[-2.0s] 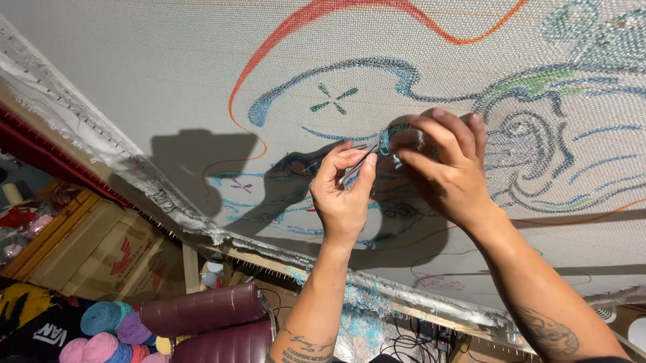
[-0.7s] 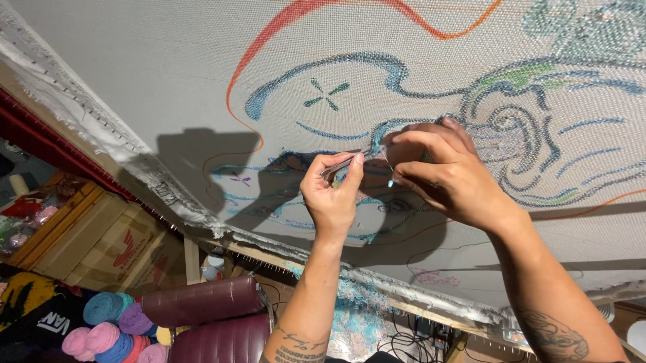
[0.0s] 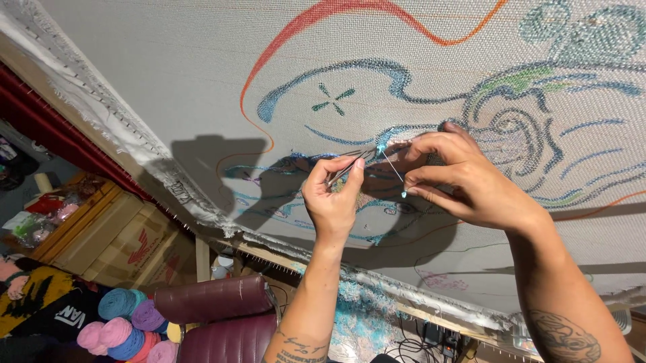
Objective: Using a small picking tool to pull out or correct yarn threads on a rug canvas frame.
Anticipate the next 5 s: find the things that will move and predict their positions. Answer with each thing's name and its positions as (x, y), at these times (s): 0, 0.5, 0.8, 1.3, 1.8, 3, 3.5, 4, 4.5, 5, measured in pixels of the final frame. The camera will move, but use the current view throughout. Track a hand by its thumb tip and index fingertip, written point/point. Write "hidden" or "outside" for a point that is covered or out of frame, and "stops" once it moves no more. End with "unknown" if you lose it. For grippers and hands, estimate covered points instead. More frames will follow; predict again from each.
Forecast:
metal tweezers: (349, 166) (354, 169) (358, 178) (367, 181) (344, 171) (353, 157) (364, 158) (362, 164) (363, 156) (364, 155)
light blue yarn strand: (394, 171) (402, 180) (418, 196) hidden hidden hidden hidden hidden hidden hidden
left hand: (360, 168)/(352, 168) (365, 170)/(356, 170) (371, 175)/(364, 177) (393, 184)/(385, 177) (365, 173)/(358, 167) (373, 155)/(362, 149) (378, 148)/(370, 148) (378, 159)/(373, 158) (374, 155)/(367, 156) (377, 152)/(371, 154)
right hand: (417, 195)/(412, 184) (427, 206)/(421, 201) (435, 196)/(427, 192) (397, 183)/(395, 177) (398, 159)/(388, 152) (413, 172)/(407, 163) (425, 148)/(426, 127) (422, 149)/(431, 119) stops

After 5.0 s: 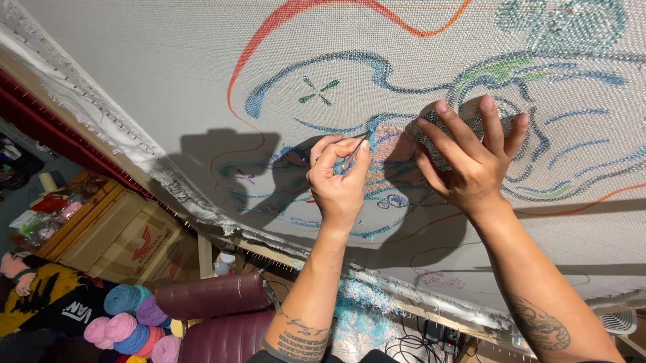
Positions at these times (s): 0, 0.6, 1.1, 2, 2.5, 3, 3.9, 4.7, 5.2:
metal tweezers: (353, 153) (358, 159) (354, 153) (351, 158) (361, 162) (338, 164) (339, 166) (348, 162) (356, 153)
left hand: (366, 150)/(360, 152) (374, 159)/(368, 155) (367, 149)/(360, 150) (365, 153)/(356, 155) (377, 156)/(369, 162) (353, 165)/(344, 161) (356, 165)/(346, 166) (363, 157)/(355, 158) (365, 151)/(361, 150)
right hand: (415, 144)/(422, 116) (418, 143)/(424, 118) (419, 143)/(423, 119) (416, 145)/(422, 120) (415, 145)/(422, 120) (379, 151)/(385, 130) (368, 161)/(365, 156) (417, 144)/(429, 116) (417, 147)/(430, 113)

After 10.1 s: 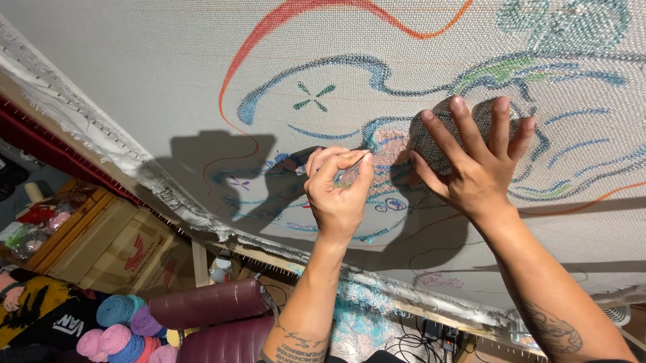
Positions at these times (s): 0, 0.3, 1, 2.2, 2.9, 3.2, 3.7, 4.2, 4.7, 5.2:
metal tweezers: (354, 164) (355, 166) (375, 169) (314, 174) (310, 153) (313, 148) (333, 158) (329, 167) (330, 164) (336, 166)
left hand: (368, 161)/(361, 163) (368, 159)/(361, 159) (391, 168)/(386, 162) (326, 169)/(321, 168) (321, 153)/(317, 146) (330, 146)/(327, 139) (345, 151)/(340, 148) (347, 156)/(348, 155) (345, 152)/(340, 151) (354, 161)/(352, 161)
right hand: (411, 144)/(425, 108) (409, 146)/(424, 109) (410, 149)/(425, 111) (362, 159)/(366, 159) (354, 136)/(364, 138) (352, 163)/(359, 160) (380, 162)/(390, 144) (384, 160)/(389, 144) stops

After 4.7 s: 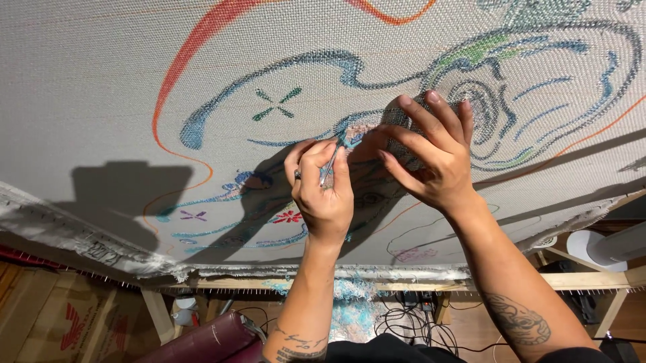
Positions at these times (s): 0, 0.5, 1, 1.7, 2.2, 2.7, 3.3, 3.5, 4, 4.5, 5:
metal tweezers: (330, 164) (338, 165) (330, 158) (329, 156) (332, 151) (333, 153) (342, 155) (332, 155) (331, 155) (329, 152) (325, 156)
left hand: (344, 148)/(338, 148) (357, 155)/(355, 156) (345, 144)/(339, 146) (345, 144)/(341, 145) (345, 139)/(341, 143) (346, 140)/(341, 144) (357, 145)/(353, 145) (346, 143)/(340, 145) (344, 141)/(338, 143) (344, 136)/(340, 138) (343, 145)/(338, 144)

